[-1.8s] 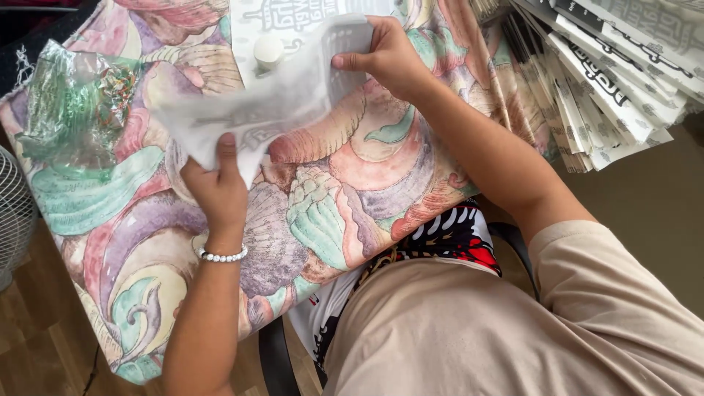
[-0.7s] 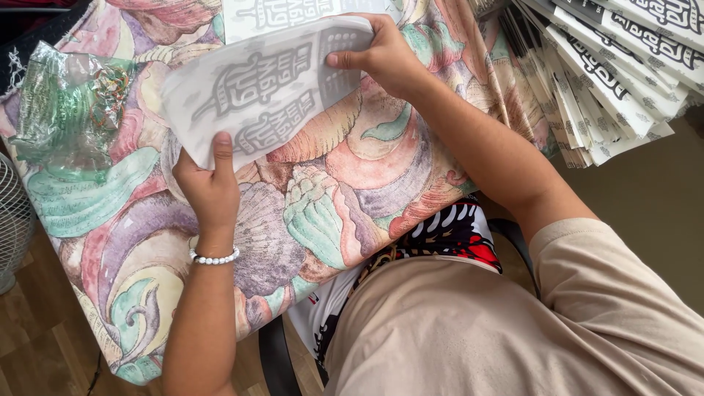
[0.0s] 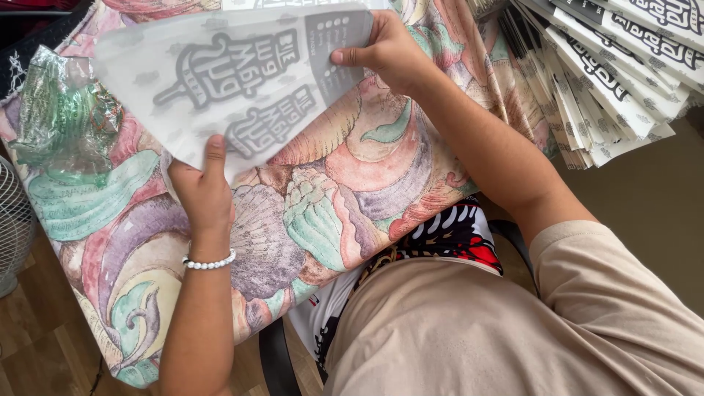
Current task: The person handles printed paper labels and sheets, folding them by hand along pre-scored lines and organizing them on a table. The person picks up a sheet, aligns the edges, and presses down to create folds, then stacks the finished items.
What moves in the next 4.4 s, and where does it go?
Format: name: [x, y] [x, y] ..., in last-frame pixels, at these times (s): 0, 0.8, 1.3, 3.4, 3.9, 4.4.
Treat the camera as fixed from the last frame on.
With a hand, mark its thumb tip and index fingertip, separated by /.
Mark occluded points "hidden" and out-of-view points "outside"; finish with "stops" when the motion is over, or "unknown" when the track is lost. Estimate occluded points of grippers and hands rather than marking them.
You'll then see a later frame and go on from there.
printed paper wrapper sheet: [242, 82] [249, 84] [255, 87] [261, 104] [270, 114] [282, 125]
left hand: [219, 136]/[213, 125] [225, 136]/[220, 125] [226, 136]/[221, 125] [229, 136]/[220, 120] [228, 142]/[224, 130] [245, 145]/[238, 129]
right hand: [332, 62]/[330, 42] [328, 63]/[324, 25] [326, 63]/[328, 44] unknown

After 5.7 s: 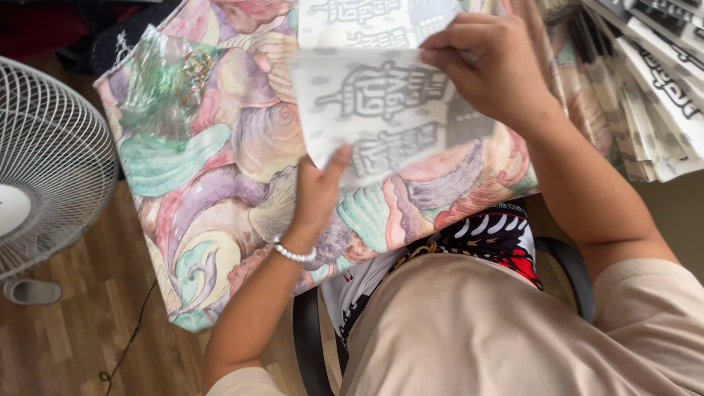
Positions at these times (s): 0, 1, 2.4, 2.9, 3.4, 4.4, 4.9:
printed paper wrapper sheet: [391, 116] [421, 173] [422, 168] [418, 168] [418, 170] [424, 174] [432, 167]
left hand: [352, 153]/[352, 143] [361, 120]/[365, 117] [348, 116]/[351, 120] [339, 119]/[342, 129] [349, 123]/[345, 132] [370, 154]/[370, 124] [372, 152]/[375, 121]
right hand: [422, 53]/[423, 52] [424, 111]/[419, 111] [428, 109]/[407, 118] [422, 118]/[398, 115] [418, 123]/[395, 120] [416, 123]/[378, 123] unknown

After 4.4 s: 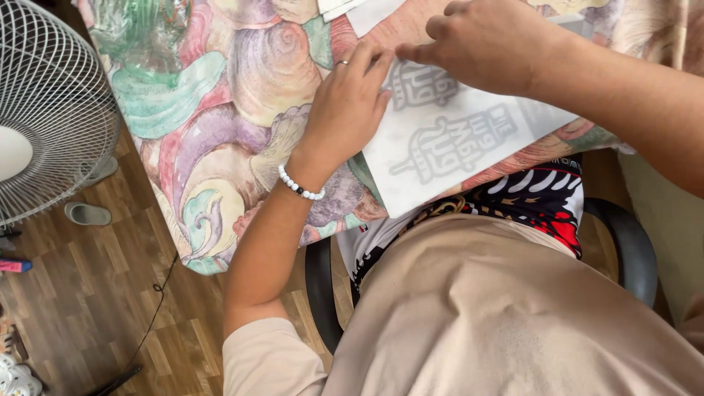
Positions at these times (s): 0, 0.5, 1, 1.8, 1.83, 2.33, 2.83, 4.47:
left hand: [389, 91]/[390, 49] [392, 88]/[397, 46] [389, 93]/[399, 39] [386, 81]/[428, 40] [386, 81]/[428, 40] [388, 79]/[427, 36] [394, 85]/[426, 36] [429, 73]/[424, 43]

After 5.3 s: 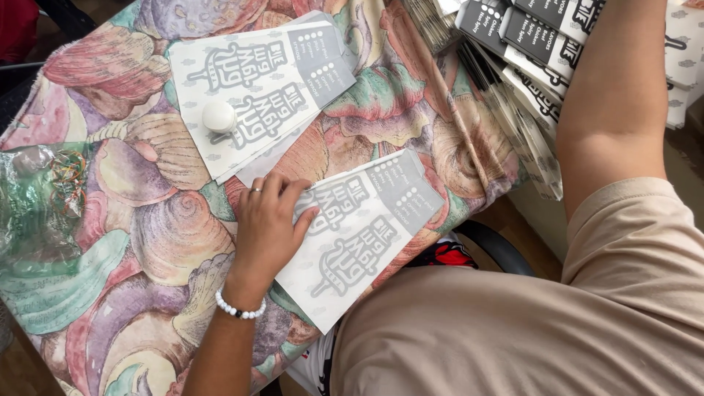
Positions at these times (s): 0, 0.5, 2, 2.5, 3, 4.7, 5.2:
printed paper wrapper sheet: [347, 231] [352, 234] [330, 167] [328, 155] [330, 149] [339, 228] [331, 227]
left hand: [316, 209]/[307, 187] [313, 216]/[311, 202] [288, 201]/[297, 212] [286, 196]/[296, 191] [294, 199]/[294, 180] [290, 242]/[298, 229] [292, 255]/[286, 266]

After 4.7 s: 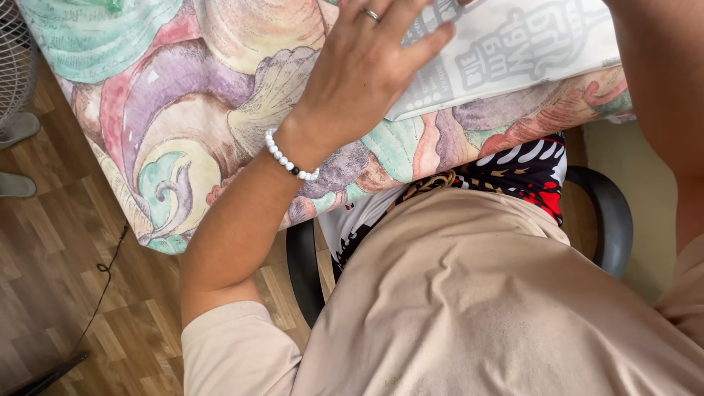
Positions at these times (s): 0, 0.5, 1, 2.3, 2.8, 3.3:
printed paper wrapper sheet: [500, 46] [485, 44] [491, 52] [499, 60] [504, 60] [498, 57]
left hand: [415, 53]/[442, 30] [412, 71]/[398, 86] [428, 112]/[404, 99] [372, 47]/[357, 54] unknown

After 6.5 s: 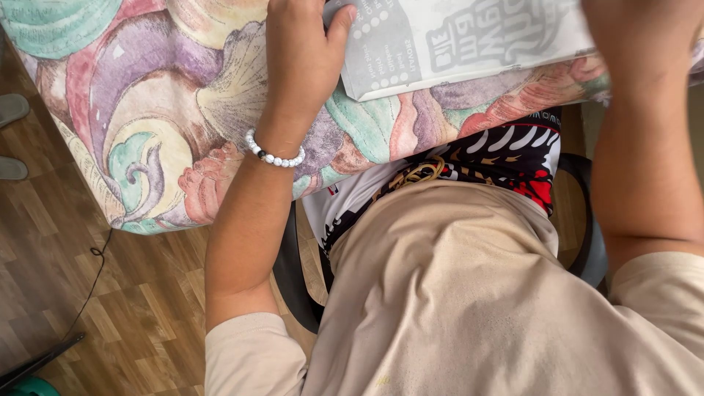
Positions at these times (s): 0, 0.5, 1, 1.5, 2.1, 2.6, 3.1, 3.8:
printed paper wrapper sheet: [484, 33] [471, 37] [468, 38] [489, 43] [477, 30] [472, 36] [468, 39] [473, 34]

